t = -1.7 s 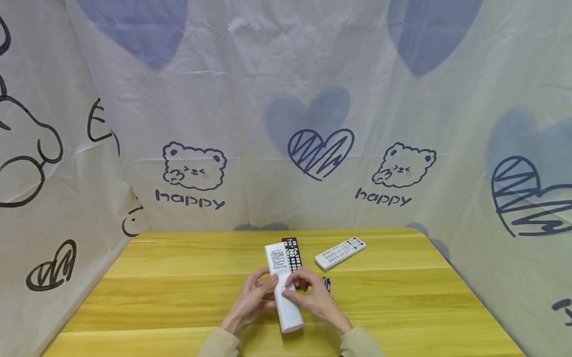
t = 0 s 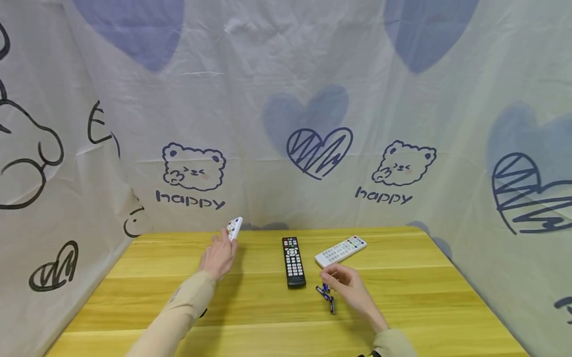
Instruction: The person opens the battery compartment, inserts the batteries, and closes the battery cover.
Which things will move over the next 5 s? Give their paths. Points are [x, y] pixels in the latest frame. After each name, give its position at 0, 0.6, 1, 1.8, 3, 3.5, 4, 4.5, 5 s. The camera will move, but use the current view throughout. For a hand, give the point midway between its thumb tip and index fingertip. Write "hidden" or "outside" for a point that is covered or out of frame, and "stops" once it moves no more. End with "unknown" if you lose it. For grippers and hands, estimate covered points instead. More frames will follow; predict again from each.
long white remote control: [231, 236] [223, 251] [219, 253] [214, 265] stops
black remote control: [293, 262] [293, 262] [293, 262] [293, 262] [292, 262] [285, 271] [275, 278] [271, 278] [271, 270]
left hand: [231, 235] [223, 248] [221, 252] [241, 247] [288, 263] [280, 265] [282, 272] [276, 262] [266, 254]

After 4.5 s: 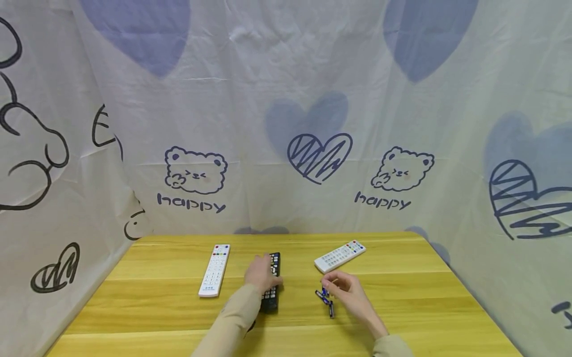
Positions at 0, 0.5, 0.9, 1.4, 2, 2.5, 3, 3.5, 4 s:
black remote control: [271, 282] [271, 273] [272, 273] [276, 279] [279, 283] [280, 283] stops
black battery cover: hidden hidden [277, 291] [281, 299] [285, 304] stops
left hand: [276, 266] [266, 257] [264, 258] [269, 261] [273, 264] [274, 263] stops
right hand: [319, 277] [318, 277] [319, 277] [319, 278] [309, 283] [288, 283] [285, 286] stops

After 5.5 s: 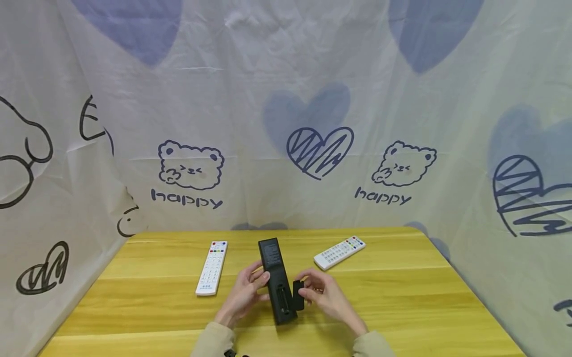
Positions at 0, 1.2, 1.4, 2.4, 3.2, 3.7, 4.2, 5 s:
black battery cover: [299, 296] [310, 309] stops
blue battery: [331, 310] [331, 310] [331, 310] [332, 302] [319, 285] [303, 283] [288, 289] [283, 296]
right hand: [294, 279] [310, 285] [324, 286] [325, 299] [316, 278] [300, 275] [286, 280] [280, 290]

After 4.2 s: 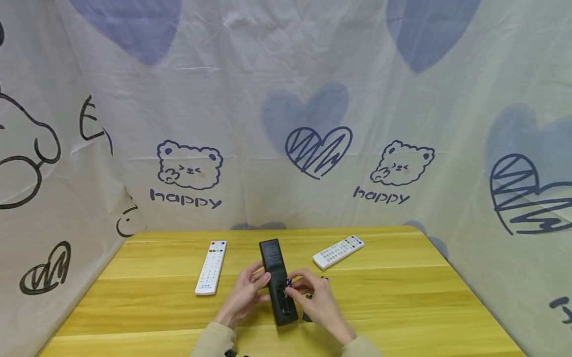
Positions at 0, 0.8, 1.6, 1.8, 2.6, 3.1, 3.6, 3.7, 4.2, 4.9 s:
right hand: [285, 279] [279, 289] [279, 291] [279, 290] [278, 288] [279, 288] [277, 284] [283, 280] [315, 283] [314, 288]

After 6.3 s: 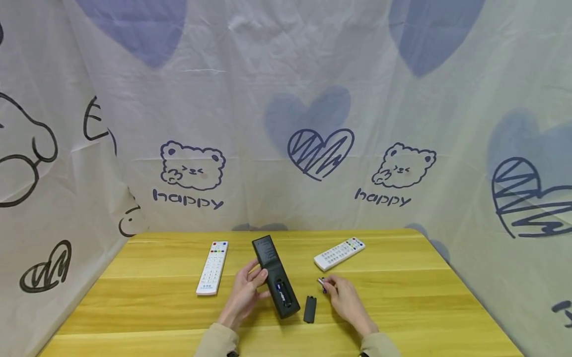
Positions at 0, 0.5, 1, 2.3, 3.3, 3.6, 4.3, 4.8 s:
blue battery: [322, 284] [323, 277] [318, 270] [291, 294] stops
right hand: [319, 279] [317, 270] [313, 265] [288, 293] [285, 290] [285, 288] stops

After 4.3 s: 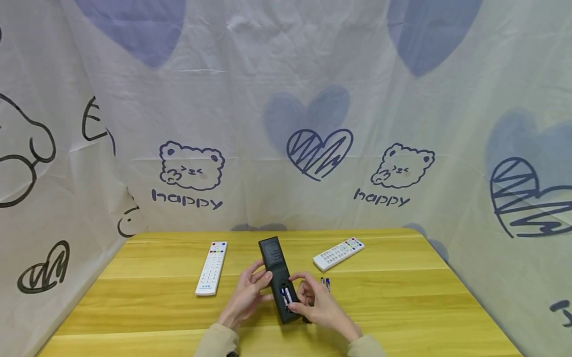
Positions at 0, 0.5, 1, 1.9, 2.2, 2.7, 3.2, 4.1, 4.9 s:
black battery cover: [307, 319] [307, 319] [307, 319] [308, 310] [310, 309] [311, 310] [308, 302] [302, 284] [290, 299]
right hand: [286, 286] [287, 286] [287, 284] [299, 297] [301, 299] [303, 298] [302, 287] [301, 270] [287, 283]

